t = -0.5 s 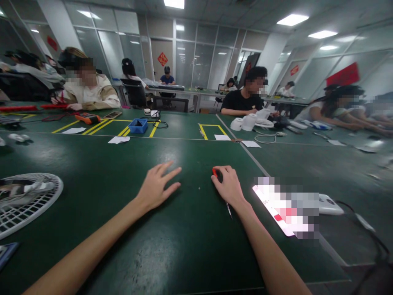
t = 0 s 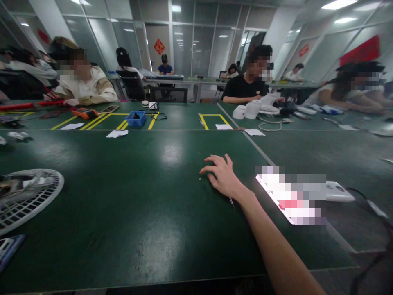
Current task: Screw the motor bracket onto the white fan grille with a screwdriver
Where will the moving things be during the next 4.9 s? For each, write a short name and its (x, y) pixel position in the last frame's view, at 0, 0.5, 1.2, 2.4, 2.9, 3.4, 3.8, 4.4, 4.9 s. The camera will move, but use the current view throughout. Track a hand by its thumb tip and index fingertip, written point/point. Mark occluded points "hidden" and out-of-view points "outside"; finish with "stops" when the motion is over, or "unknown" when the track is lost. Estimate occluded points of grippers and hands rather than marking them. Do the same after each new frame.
white fan grille with black motor bracket: (23, 195) (90, 174) (172, 163) stops
red and black screwdriver: (228, 192) (228, 192) (228, 192) (228, 192) (228, 192) (228, 192) (228, 192) (220, 166) (208, 177)
small metal screw: (200, 179) hidden hidden hidden (186, 174) (182, 179) hidden hidden hidden
right hand: (211, 174)/(200, 174) (202, 179)/(198, 179) (211, 167)/(206, 162) (197, 175)/(194, 163) (190, 182)/(183, 174) (184, 182)/(181, 175) (201, 169)/(198, 165) (213, 165)/(220, 160) (204, 162)/(213, 149)

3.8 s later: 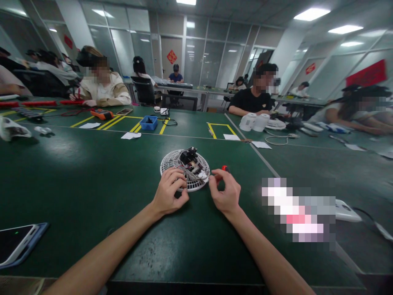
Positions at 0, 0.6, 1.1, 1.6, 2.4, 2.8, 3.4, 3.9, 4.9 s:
red and black screwdriver: (227, 175) (229, 175) (219, 184) (220, 175) (218, 171) (218, 171) (216, 172) (213, 169) (208, 178)
small metal screw: hidden hidden hidden hidden hidden hidden (181, 173) (179, 170) (173, 167)
left hand: (185, 187)/(187, 188) (184, 178)/(185, 177) (179, 175)/(182, 169) (180, 177)/(179, 167) (181, 177)/(182, 167) (180, 176)/(181, 167) (178, 176)/(181, 170) (177, 172)/(177, 170) (173, 169)/(172, 164)
right hand: (213, 176)/(210, 172) (222, 173)/(228, 169) (216, 170)/(223, 158) (228, 165)/(232, 166) (224, 163)/(232, 166) (224, 165)/(230, 166) (224, 174)/(228, 158) (228, 170)/(227, 158) (215, 183)/(218, 181)

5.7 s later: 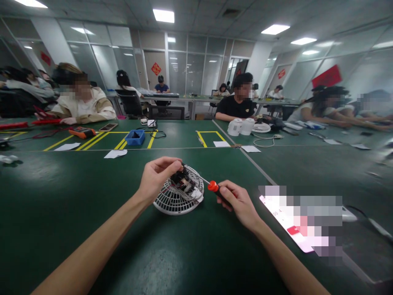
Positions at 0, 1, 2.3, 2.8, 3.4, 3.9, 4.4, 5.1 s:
red and black screwdriver: (213, 187) (227, 199) (224, 198) (224, 197) (224, 196) stops
left hand: (181, 164)/(180, 162) (180, 185)/(182, 178) (189, 181)/(185, 179) (188, 182)/(186, 180) stops
right hand: (219, 186)/(217, 195) (228, 199)/(227, 205) (223, 198)/(223, 204) (223, 205)/(231, 201) (226, 210)/(231, 198) (226, 205)/(229, 186) (227, 193)/(230, 197) (227, 199)/(234, 196)

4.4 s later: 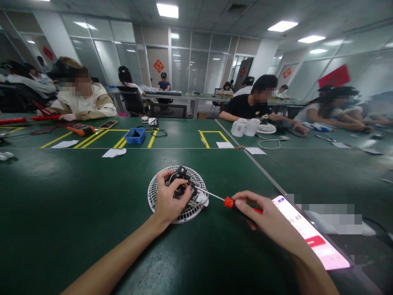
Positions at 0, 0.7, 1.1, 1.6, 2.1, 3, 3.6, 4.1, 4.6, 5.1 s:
right hand: (233, 201)/(235, 205) (233, 208)/(239, 204) (235, 195)/(237, 208) (239, 199)/(247, 199) (238, 212)/(247, 204) (233, 203)/(236, 210) (228, 207)/(238, 210) (228, 198)/(236, 217) (229, 210)/(234, 210) (226, 205)/(228, 209)

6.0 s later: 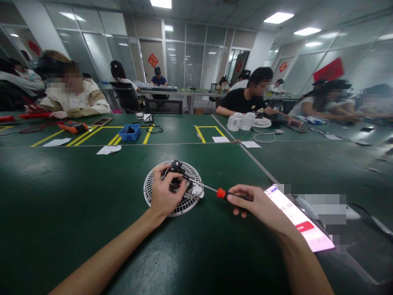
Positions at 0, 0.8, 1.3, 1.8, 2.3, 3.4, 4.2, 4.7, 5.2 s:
white fan grille with black motor bracket: (174, 188) (174, 187) (173, 188) (171, 193) (169, 196) (169, 197) (168, 201) stops
red and black screwdriver: (221, 193) (221, 193) (220, 192) (221, 192) (220, 192) (220, 193) (222, 191) (219, 187) (220, 185)
left hand: (182, 179)/(181, 176) (183, 180)/(180, 176) (181, 180)/(179, 176) (174, 175)/(169, 172) (171, 176)/(174, 165) (180, 184)/(175, 166) (182, 185)/(175, 168) (179, 184)/(167, 164) (178, 187)/(167, 168)
right hand: (224, 196)/(226, 197) (225, 193)/(225, 198) (232, 188)/(223, 191) (230, 188)/(226, 189) (229, 187)/(226, 187) (228, 189)/(225, 187) (231, 184)/(228, 185) (233, 181)/(231, 182) (236, 186)/(235, 177)

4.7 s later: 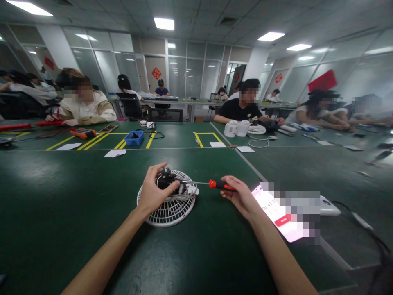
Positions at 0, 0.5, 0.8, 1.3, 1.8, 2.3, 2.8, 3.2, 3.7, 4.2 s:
left hand: (177, 181)/(167, 164) (177, 183)/(167, 167) (176, 183)/(167, 167) (175, 183)/(166, 168) (172, 183)/(162, 166) (173, 181)/(157, 160) (173, 181)/(162, 163) (175, 183)/(162, 164) stops
right hand: (224, 178)/(224, 180) (226, 182)/(226, 175) (228, 173)/(223, 180) (231, 180)/(226, 175) (228, 186)/(224, 176) (225, 183)/(223, 175) (225, 181)/(225, 173) (228, 173)/(224, 176) (231, 177)/(230, 169) (230, 180)/(228, 172)

